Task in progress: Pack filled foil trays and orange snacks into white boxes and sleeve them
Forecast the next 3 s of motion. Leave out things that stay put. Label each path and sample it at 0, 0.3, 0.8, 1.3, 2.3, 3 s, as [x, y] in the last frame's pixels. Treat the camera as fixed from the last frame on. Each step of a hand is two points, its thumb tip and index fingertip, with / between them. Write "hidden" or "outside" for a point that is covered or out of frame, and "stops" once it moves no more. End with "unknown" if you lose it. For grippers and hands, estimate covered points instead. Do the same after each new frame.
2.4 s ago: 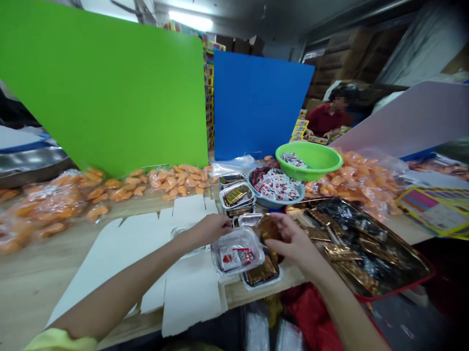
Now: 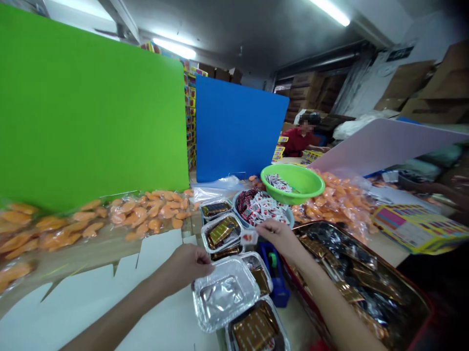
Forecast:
foil tray: [225, 292] [232, 304] [253, 302] [272, 347] outside outside
gold packet: hidden hidden hidden hidden [339, 289] [252, 334]
white and red sauce sachet: [249, 237] [222, 306] [248, 292] [262, 324] [273, 335] hidden
red sachet: hidden [254, 209] [238, 304] [244, 333] [259, 341] hidden
left hand: [214, 267]/[208, 272] [218, 276]/[213, 281] [236, 275]/[227, 279] [247, 295]/[236, 298] [259, 303]/[250, 304] [248, 295]/[238, 307]
right hand: [257, 226]/[255, 230] [252, 211]/[252, 209] [291, 241]/[285, 237] unknown

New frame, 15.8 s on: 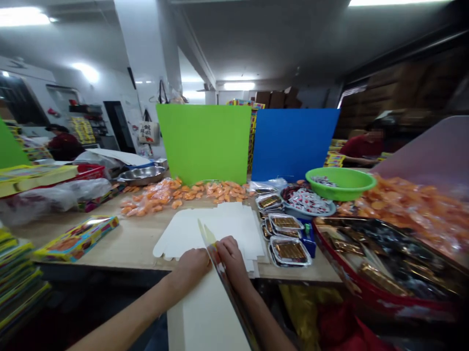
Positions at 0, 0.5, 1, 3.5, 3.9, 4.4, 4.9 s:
printed yellow box with white interior: [213, 297] [201, 235] [219, 238] [211, 212] [218, 211] [218, 203] [219, 206]
wrapped wooden sticks: hidden hidden hidden [344, 214] [284, 188] [218, 210] [227, 224]
right hand: [219, 243]/[218, 255] [254, 223]/[246, 220] [243, 227]/[247, 216] [341, 205]/[341, 213] [289, 186]/[294, 185] [222, 216]/[229, 208] [275, 229]/[270, 218]

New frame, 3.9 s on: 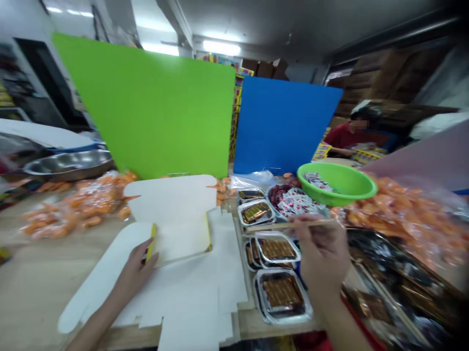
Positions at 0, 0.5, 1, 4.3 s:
foil tray: [282, 294] [282, 294] [282, 294] [197, 251]
gold packet: [282, 292] [282, 292] [282, 292] [197, 250]
wrapped wooden sticks: [289, 225] [181, 233] [196, 247] [177, 248]
left hand: [156, 254]/[152, 240] [164, 258]/[167, 238] [179, 249]/[185, 247] [104, 223]/[100, 220]
right hand: [299, 222]/[306, 218] [187, 245]/[198, 228] [266, 278]/[259, 260] [212, 281]/[206, 273]

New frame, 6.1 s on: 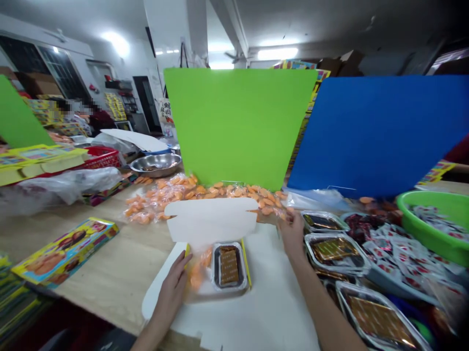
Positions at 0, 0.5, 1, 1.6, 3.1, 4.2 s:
printed yellow box with white interior: [216, 263] [216, 263] [224, 292] [220, 305] [220, 292] [212, 303]
bagged orange snack: [199, 269] [212, 276] [212, 276] [212, 276] hidden hidden
bagged orange snack: [281, 214] [236, 285] [236, 285] [236, 285] hidden hidden
left hand: [188, 269]/[193, 255] [187, 257]/[178, 240] unknown
right hand: [283, 214]/[286, 209] [263, 248]/[265, 240] [262, 242]/[259, 239] [264, 277]/[259, 257] [269, 251]/[261, 259] [258, 279]/[259, 254]

